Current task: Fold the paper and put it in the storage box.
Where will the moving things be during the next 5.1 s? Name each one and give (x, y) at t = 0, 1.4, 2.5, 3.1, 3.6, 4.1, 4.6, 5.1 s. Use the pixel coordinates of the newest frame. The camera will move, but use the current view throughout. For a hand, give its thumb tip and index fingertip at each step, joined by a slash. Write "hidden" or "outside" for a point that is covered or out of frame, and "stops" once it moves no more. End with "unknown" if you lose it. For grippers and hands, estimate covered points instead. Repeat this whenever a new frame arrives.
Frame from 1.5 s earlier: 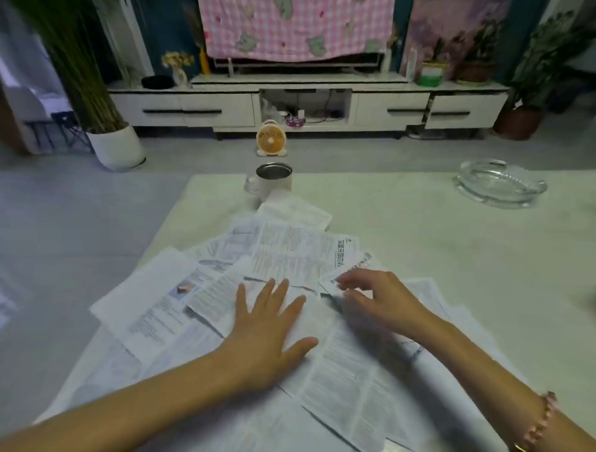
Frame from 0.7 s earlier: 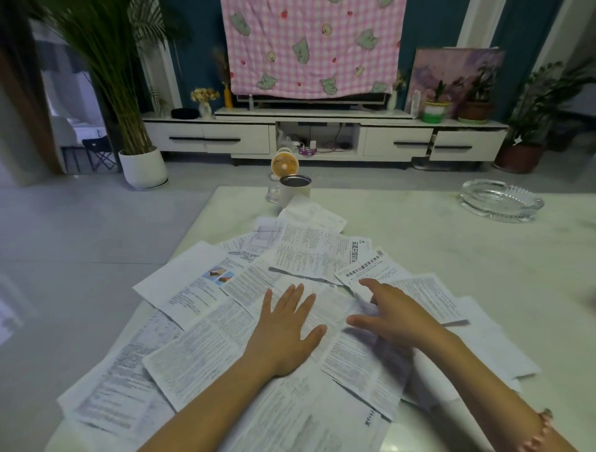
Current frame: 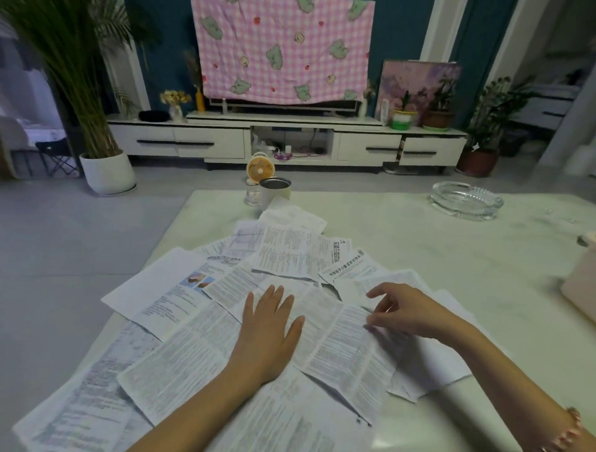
long printed leaflet: (319, 326) (309, 325) (333, 351) (318, 340) (318, 323) (321, 321) (318, 321) (328, 311)
left hand: (300, 318)/(290, 285) (233, 290)/(253, 274) (326, 391)/(330, 383) (308, 325)/(309, 326) (299, 307)/(304, 299) (292, 282)/(328, 289) (302, 303)/(315, 298) (311, 293)/(317, 290)
right hand: (363, 320)/(364, 297) (354, 297)/(354, 289) (349, 324)/(349, 295) (335, 303)/(327, 276) (323, 310)/(316, 293) (328, 307)/(320, 290) (325, 308)/(312, 294) (336, 296)/(329, 283)

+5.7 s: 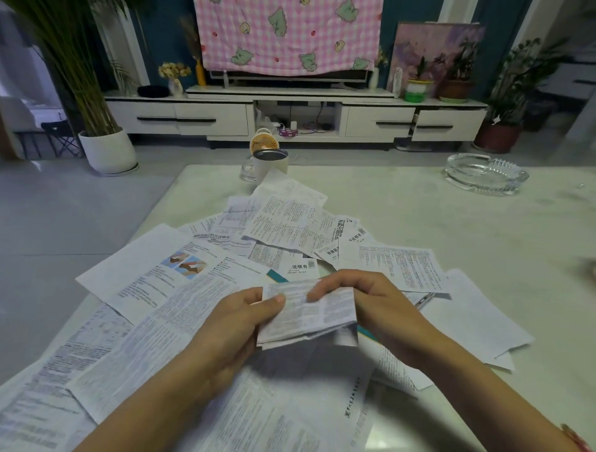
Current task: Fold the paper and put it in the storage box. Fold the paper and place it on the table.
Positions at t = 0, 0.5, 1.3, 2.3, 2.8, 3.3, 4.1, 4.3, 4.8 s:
long printed leaflet: (307, 315) (301, 319) outside (560, 228) (571, 249) hidden hidden hidden hidden
beige plastic storage box: hidden hidden outside outside outside outside (526, 226) stops
small double-sided printed leaflet: (393, 267) (393, 267) (393, 267) (393, 267) (393, 267) (393, 267) (392, 263) (374, 242) (321, 295)
left hand: (286, 294)/(299, 296) (303, 292)/(320, 308) (552, 229)/(555, 230) (566, 258)/(585, 245) (551, 257)/(582, 231) (540, 240)/(584, 192) (350, 334)/(362, 301) (320, 299)/(332, 278) (284, 296)/(291, 294)
right hand: (333, 302)/(310, 305) (312, 314)/(308, 285) outside (585, 237)/(578, 224) (595, 258)/outside outside (391, 276)/(397, 276) (398, 233)/(393, 245) (344, 279)/(333, 275)

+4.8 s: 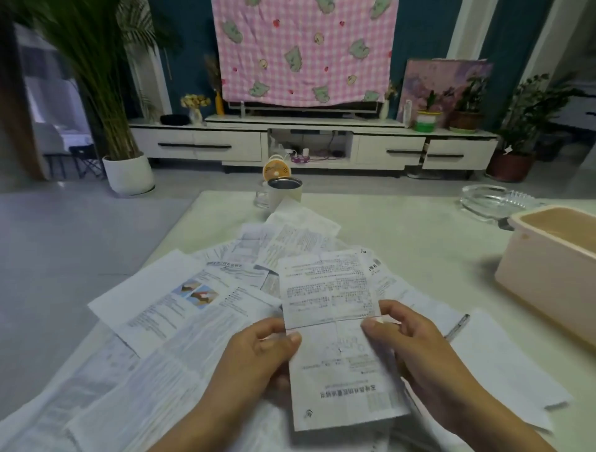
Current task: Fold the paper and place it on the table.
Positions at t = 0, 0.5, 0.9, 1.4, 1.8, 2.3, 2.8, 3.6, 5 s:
small double-sided printed leaflet: (337, 336) (328, 363) (333, 357) (333, 356) (324, 356) (332, 366) (330, 373) (358, 340) hidden
left hand: (298, 335)/(306, 332) (308, 338)/(319, 335) (305, 340)/(312, 329) (341, 353)/(348, 335) (317, 338)/(343, 343) (336, 353)/(357, 360) (319, 328)/(345, 364) (363, 301)/(352, 339) (412, 342)/(410, 341)
right hand: (362, 319)/(350, 313) (374, 338)/(348, 348) (336, 365)/(328, 331) (331, 342)/(312, 337) (328, 360)/(329, 344) (349, 360)/(329, 366) (322, 354)/(341, 370) (364, 331)/(360, 339) (535, 299)/(522, 302)

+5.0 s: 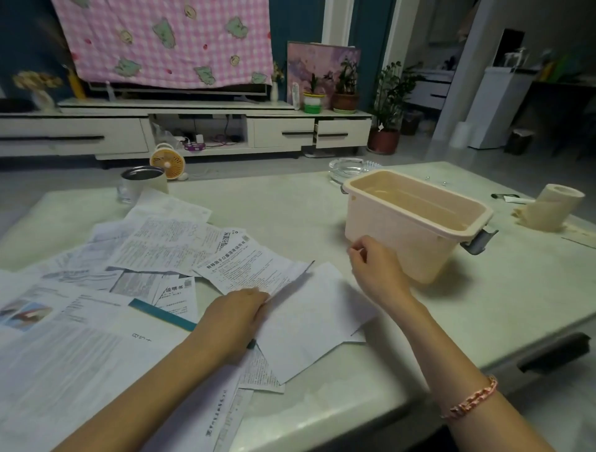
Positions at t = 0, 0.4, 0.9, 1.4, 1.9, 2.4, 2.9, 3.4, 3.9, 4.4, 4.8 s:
small leaflet with black stripe and blank back: (253, 267) (263, 275) (212, 318) (181, 332) (168, 340) (187, 323) (186, 350) (158, 351) (179, 363) (164, 376) (191, 339)
left hand: (265, 304)/(264, 304) (215, 280)/(229, 292) (157, 301)/(175, 301) (138, 333)/(110, 289) (115, 332)/(120, 332) (161, 336)/(172, 332) (129, 340)/(146, 342) (136, 347)/(151, 334) (150, 344)/(154, 330) (151, 336)/(157, 371) (173, 304)/(182, 344)
right hand: (354, 245)/(348, 250) (281, 283)/(276, 256) (226, 281)/(221, 270) (200, 310)/(203, 262) (190, 314)/(197, 313) (194, 308)/(196, 306) (217, 330)/(201, 341) (199, 301)/(187, 300) (163, 363)/(146, 365) (146, 359)/(172, 384) (187, 301)/(199, 330)

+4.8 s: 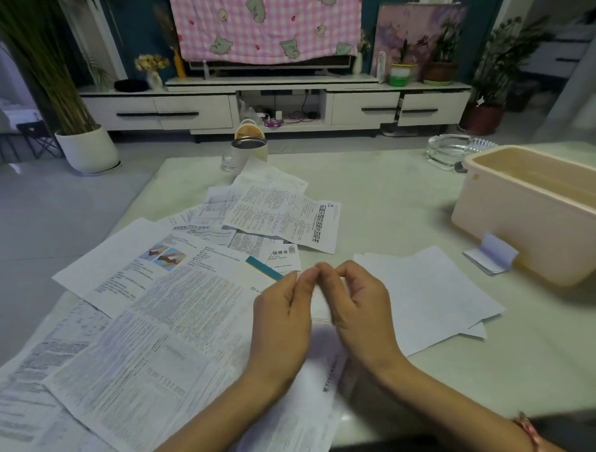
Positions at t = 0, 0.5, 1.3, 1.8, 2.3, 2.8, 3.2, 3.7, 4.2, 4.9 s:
small double-sided printed leaflet: (492, 254) (492, 254) (477, 234) (393, 255) (363, 260) (368, 274) (384, 262) (454, 238) (469, 253) (483, 247)
small leaflet with black stripe and blank back: (319, 300) (389, 252) (404, 271) (386, 264) (365, 268) (371, 282) (388, 269) (455, 243) (467, 257) (471, 257)
left hand: (311, 264)/(314, 303) (383, 241)/(385, 259) (389, 261)/(402, 268) (377, 253)/(404, 255) (356, 248)/(371, 254) (359, 233)/(368, 253) (380, 219)/(378, 258) (371, 236)/(383, 239) (345, 278)/(361, 281) (425, 331)/(404, 296)
right hand: (324, 263)/(327, 293) (398, 243)/(398, 252) (498, 236)/(486, 245) (413, 250)/(404, 248) (377, 248)/(373, 249) (365, 250)/(378, 277) (387, 244)/(396, 258) (468, 235)/(471, 250) (489, 248)/(501, 254) (508, 231)/(502, 232)

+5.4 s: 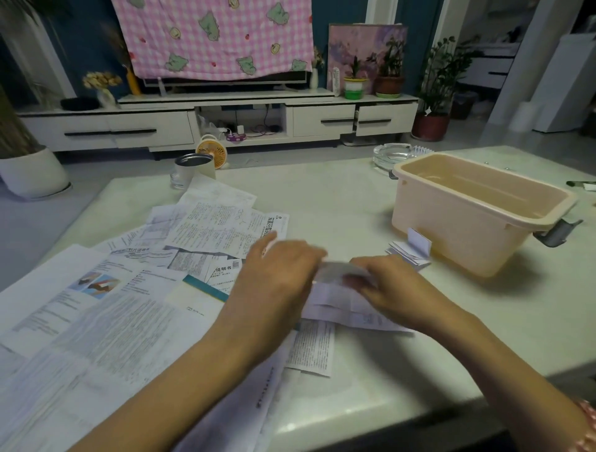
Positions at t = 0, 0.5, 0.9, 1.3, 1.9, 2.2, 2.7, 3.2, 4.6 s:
white leaflet with red logo: (340, 294) (259, 301) (210, 324) (179, 350) (170, 369) (163, 331) (155, 339) (193, 325) (268, 298)
left hand: (305, 280)/(319, 257) (249, 283)/(256, 287) (206, 313)/(223, 304) (202, 317)/(213, 306) (217, 322)/(221, 297) (197, 300)/(196, 262) (224, 326)/(228, 349) (224, 322)/(250, 336) (259, 281)/(264, 286)
right hand: (345, 278)/(350, 290) (290, 291)/(276, 287) (269, 304)/(253, 298) (267, 314)/(241, 328) (245, 327)/(229, 297) (255, 286)/(248, 277) (237, 310)/(228, 280) (257, 300)/(252, 299) (296, 291)/(302, 296)

